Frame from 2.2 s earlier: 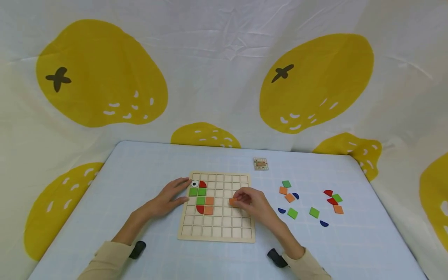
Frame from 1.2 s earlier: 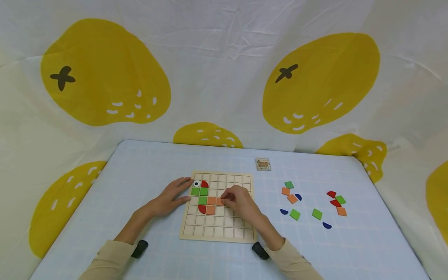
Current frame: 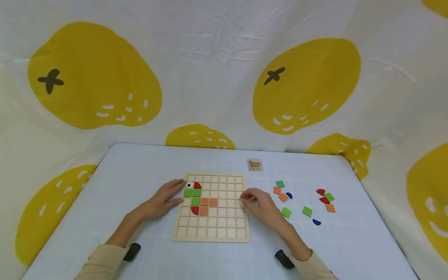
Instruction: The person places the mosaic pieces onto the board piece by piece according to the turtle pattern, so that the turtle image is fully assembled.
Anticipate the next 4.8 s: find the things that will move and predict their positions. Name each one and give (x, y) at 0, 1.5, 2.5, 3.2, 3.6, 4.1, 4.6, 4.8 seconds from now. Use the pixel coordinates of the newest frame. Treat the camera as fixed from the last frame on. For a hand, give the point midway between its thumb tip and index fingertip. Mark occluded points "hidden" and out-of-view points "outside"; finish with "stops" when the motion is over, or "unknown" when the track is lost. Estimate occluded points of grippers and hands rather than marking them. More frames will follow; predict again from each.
light green square tile: (286, 212) (288, 211) (263, 203) (239, 202) (225, 204) (215, 209) stops
right hand: (240, 202) (282, 212) (262, 205) (238, 203) (224, 206) (214, 210) (212, 213) (212, 213)

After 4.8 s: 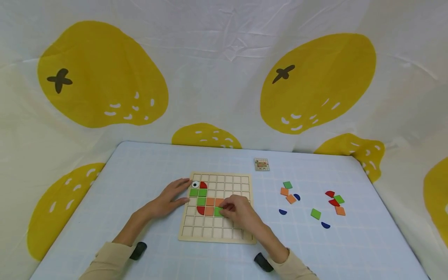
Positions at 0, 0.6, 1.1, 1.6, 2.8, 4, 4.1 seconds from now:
teal green square tile: (288, 185) (288, 185) (288, 185) (288, 185) (286, 184) (274, 188) (271, 187)
right hand: (218, 213) (225, 208) (242, 201) (263, 194) (285, 187) (274, 188) (271, 188)

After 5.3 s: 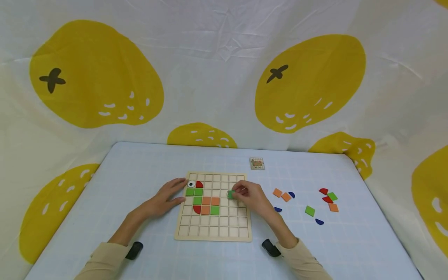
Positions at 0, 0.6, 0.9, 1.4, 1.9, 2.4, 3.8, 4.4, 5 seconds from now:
teal green square tile: (231, 194) (222, 201) stops
orange square tile: (277, 192) (277, 192) (277, 192) (277, 192) (277, 192) (277, 192) (275, 193) (264, 194) (249, 198)
right hand: (232, 195) (223, 201) (225, 202) (224, 202) (229, 199) (247, 194) (274, 194) (265, 195) (249, 199)

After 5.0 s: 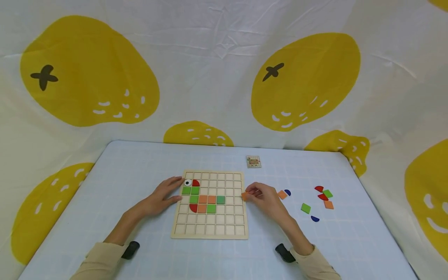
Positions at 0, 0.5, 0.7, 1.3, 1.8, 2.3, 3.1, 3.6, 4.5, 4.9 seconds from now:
orange square tile: (246, 196) (231, 201) (227, 204) (220, 209) stops
right hand: (246, 197) (231, 202) (227, 204) (220, 211) (221, 210) (229, 205) (262, 193) (278, 192) (280, 196) (275, 195)

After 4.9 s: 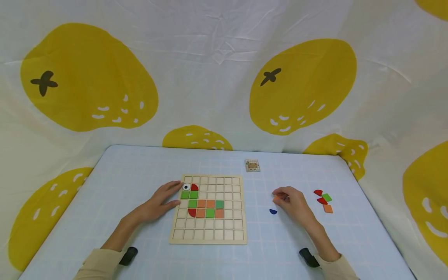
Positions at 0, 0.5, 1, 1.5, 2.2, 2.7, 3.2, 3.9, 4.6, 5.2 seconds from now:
orange square tile: (277, 199) (261, 196) (243, 197) (229, 202) stops
right hand: (274, 199) (261, 196) (242, 198) (229, 202) (227, 205) (230, 203) (243, 200) (271, 198) (298, 208) (305, 216)

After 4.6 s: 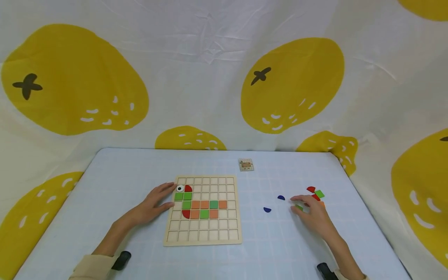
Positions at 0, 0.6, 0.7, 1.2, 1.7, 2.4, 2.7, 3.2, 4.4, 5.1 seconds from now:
light green square tile: (299, 208) (298, 209) (298, 209) (294, 208) (283, 203) (263, 199) (255, 200) (239, 204) (222, 213) (223, 214)
right hand: (292, 206) (298, 213) (298, 213) (293, 209) (282, 203) (264, 201) (255, 201) (240, 205) (223, 215) (227, 210)

